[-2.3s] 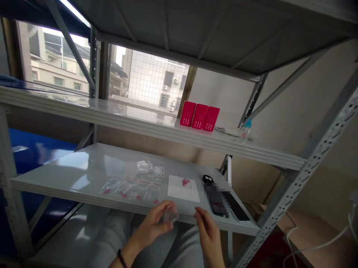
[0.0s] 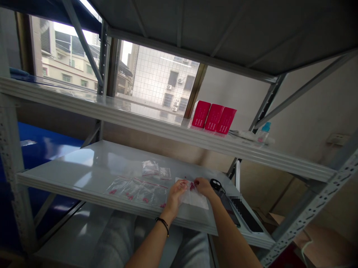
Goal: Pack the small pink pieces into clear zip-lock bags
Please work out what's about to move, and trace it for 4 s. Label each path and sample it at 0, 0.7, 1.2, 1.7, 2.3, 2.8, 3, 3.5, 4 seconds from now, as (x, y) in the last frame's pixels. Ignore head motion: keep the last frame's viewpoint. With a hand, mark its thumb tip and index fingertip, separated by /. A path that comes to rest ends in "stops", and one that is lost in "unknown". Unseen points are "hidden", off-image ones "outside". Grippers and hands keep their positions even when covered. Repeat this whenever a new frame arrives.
right hand: (198, 184)/(194, 184) (197, 184)/(193, 184) (193, 174)/(190, 174) (197, 178)/(194, 177) (194, 186)/(193, 187) (196, 187)/(192, 188) (196, 186)/(192, 188) (196, 186)/(193, 187) (199, 179)/(197, 180)

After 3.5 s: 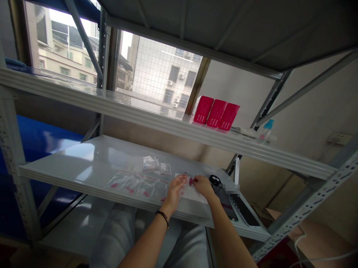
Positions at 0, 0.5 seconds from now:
right hand: (195, 181)/(193, 182) (199, 175)/(196, 175)

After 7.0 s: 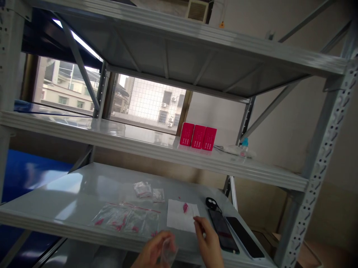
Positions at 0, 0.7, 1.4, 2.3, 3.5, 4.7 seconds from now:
small clear zip-lock bag: (168, 252) (179, 212) (176, 211) (175, 210) (178, 211) (174, 211)
left hand: (175, 248)/(177, 226) (182, 207)/(182, 200) (179, 206)/(179, 200) (179, 206)/(178, 201) (181, 209)/(183, 203) (175, 204)/(178, 201)
right hand: (194, 217)/(190, 215) (190, 214)/(184, 213) (189, 210)/(186, 210) (187, 210)/(186, 212) (181, 199)/(178, 201) (190, 210)/(185, 210)

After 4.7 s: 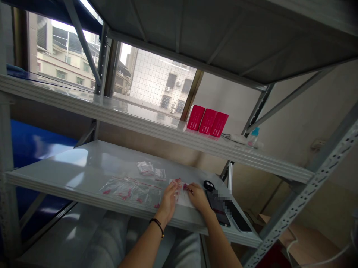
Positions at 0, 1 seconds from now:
right hand: (190, 190)/(185, 189) (187, 178)/(185, 179)

